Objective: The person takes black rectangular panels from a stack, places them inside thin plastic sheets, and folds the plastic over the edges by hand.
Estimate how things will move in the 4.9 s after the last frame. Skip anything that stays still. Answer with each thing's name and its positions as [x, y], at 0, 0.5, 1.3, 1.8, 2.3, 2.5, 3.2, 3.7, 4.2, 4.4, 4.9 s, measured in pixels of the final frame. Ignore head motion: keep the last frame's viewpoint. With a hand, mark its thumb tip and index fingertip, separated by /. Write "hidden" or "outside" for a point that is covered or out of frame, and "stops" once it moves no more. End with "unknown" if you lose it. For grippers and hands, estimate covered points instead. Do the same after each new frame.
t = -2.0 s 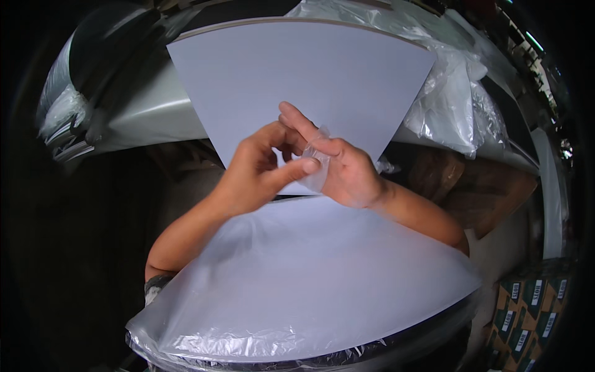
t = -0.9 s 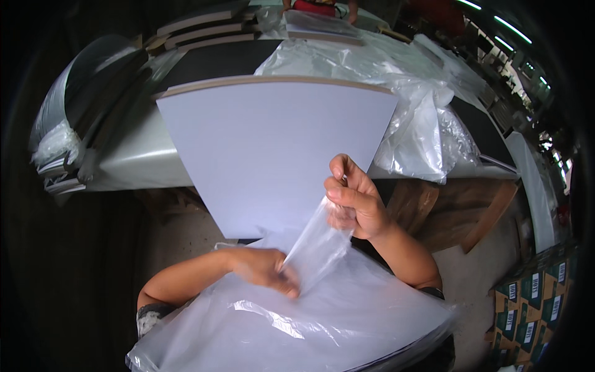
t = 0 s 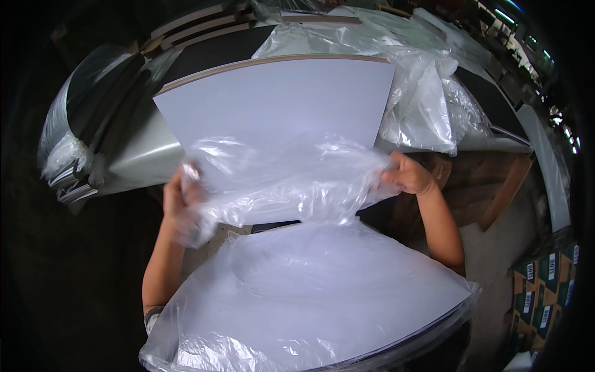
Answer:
clear plastic bag: [284, 181] [280, 117] [319, 215] [356, 263] stops
black and white panel: [279, 126] [262, 139] [298, 229] [296, 293] stops
clear plastic bag: hidden hidden hidden [409, 94] [396, 65] [403, 43] [346, 31] [394, 22] [370, 55] [404, 34] [230, 167]
left hand: [191, 179]/[202, 181] [164, 143]/[163, 116] [200, 206]/[209, 206] [217, 229]/[221, 233] [150, 179]/[148, 177] [221, 194]/[220, 193] [270, 234]/[271, 231] [279, 240]/[281, 236] [287, 247]/[290, 241] [280, 250]/[282, 244] [244, 254]/[251, 234]
right hand: [401, 168]/[383, 163] [428, 99]/[434, 89] [372, 205]/[367, 202] [389, 175]/[394, 171] [424, 30]/[418, 31] [453, 2]/outside [375, 25]/[369, 15] [419, 24]/[422, 19] [406, 59]/[403, 51] [456, 20]/[456, 14] [315, 246]/[299, 228]

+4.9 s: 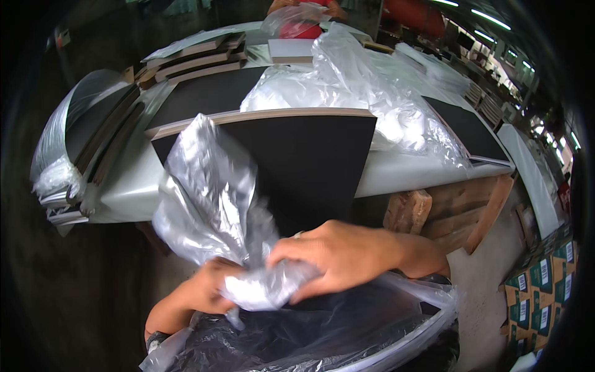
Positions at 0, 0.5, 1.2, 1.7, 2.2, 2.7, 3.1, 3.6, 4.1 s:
clear plastic bag: [223, 214] [229, 224] [282, 254] [247, 248] [252, 262] [284, 236] [257, 276] [270, 251] [233, 253]
left hand: [238, 295]/[244, 278] [270, 261]/[291, 231] [274, 249]/[270, 244] [250, 221]/[249, 215] [283, 244]/[284, 239] [270, 238]/[274, 240] [280, 292]/[301, 274] [241, 245]/[254, 234] [274, 222]/[277, 232]
right hand: [304, 289]/[290, 273] [293, 232]/[268, 217] [329, 211]/[325, 207] [312, 238]/[302, 224] [299, 208]/[288, 207] [349, 185]/[341, 180] [317, 259]/[275, 215] [333, 218]/[339, 213] [290, 236]/[282, 214]

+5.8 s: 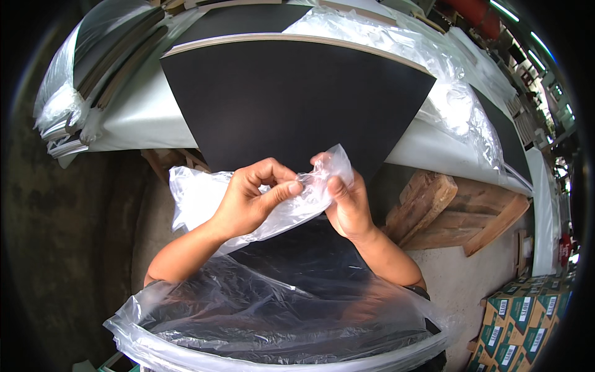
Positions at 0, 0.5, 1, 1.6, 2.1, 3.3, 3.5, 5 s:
clear plastic bag: [270, 205] [305, 235] [328, 211] [288, 194] [270, 221] [296, 230] [275, 303] [285, 293]
black and white panel: [296, 110] [296, 110] [296, 110] [296, 110] [289, 146] [301, 224] [284, 287] [285, 285]
left hand: [293, 179]/[294, 184] [259, 198]/[263, 208] [214, 198]/[219, 197] [200, 194]/[211, 191] [165, 156]/[161, 140] [211, 243]/[224, 238] [211, 255]/[220, 252] [294, 171]/[294, 183]
right hand: [329, 174]/[316, 170] [388, 183]/[372, 179] [418, 167]/[407, 165] [408, 168]/[414, 162] [448, 176]/[451, 160] [372, 233]/[369, 232] [371, 231]/[367, 230] [319, 166]/[295, 154]

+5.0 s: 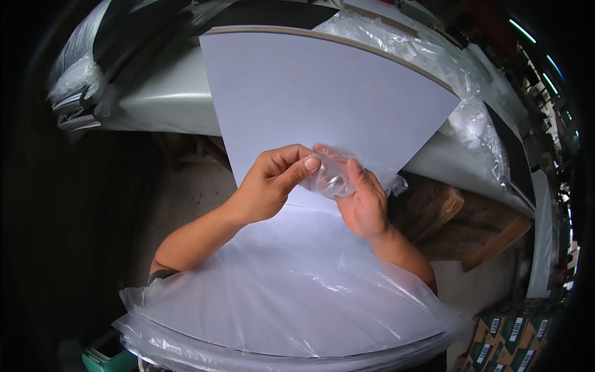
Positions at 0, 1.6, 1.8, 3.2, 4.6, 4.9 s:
clear plastic bag: [337, 175] [353, 179] [348, 185] [286, 178] [307, 298] [307, 298]
left hand: [322, 165]/[318, 177] [321, 154]/[321, 169] [313, 145]/[312, 163] [212, 167]/[222, 148] [213, 189]/[215, 194] [162, 111]/[167, 107]
right hand: [345, 163]/[321, 149] [373, 161]/[364, 184] [355, 189]/[357, 204] [428, 163]/[431, 169] [418, 193]/[419, 190] [434, 89]/[432, 78]

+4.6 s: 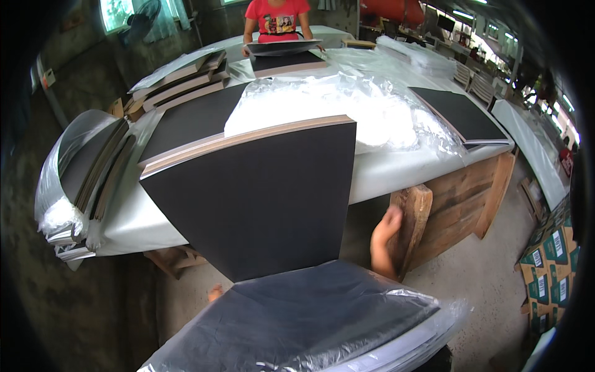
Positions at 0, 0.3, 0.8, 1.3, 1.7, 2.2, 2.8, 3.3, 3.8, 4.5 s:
clear plastic bag: hidden [339, 98] [332, 101] [334, 82] [213, 238] [276, 190] [259, 238] [273, 237] [264, 236] [275, 231]
left hand: [214, 281]/[218, 284] [141, 235]/[144, 231] [276, 313]/[278, 305] [248, 309]/[249, 258] [280, 281]/[275, 241] [258, 256]/[227, 221] [258, 218]/[252, 214] [245, 234]/[262, 235] [226, 244]/[243, 246] [226, 245]/[243, 250]
right hand: [391, 210]/[391, 207] [353, 114]/[347, 104] [338, 102]/[337, 99] [394, 92]/[365, 81] [286, 292]/[266, 237] [327, 167]/[299, 167] [293, 253]/[298, 188] [304, 259]/[285, 220] [362, 203]/[306, 185] [336, 186]/[316, 182]

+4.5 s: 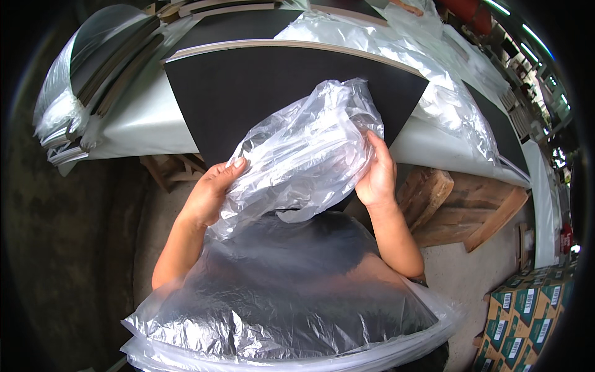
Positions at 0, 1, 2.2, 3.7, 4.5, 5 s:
clear plastic bag: [302, 158] [286, 186] [286, 199] [295, 198] [338, 217] [287, 198]
left hand: [242, 160]/[258, 170] [294, 169]/[291, 172] [280, 186]/[279, 187] [269, 167]/[278, 166] [243, 235]/[242, 227] [168, 153]/[191, 151]
right hand: [379, 132]/[358, 121] [343, 160]/[324, 146] [306, 180]/[302, 167] [358, 153]/[328, 169] [420, 152]/[410, 158] [402, 207]/[386, 203]

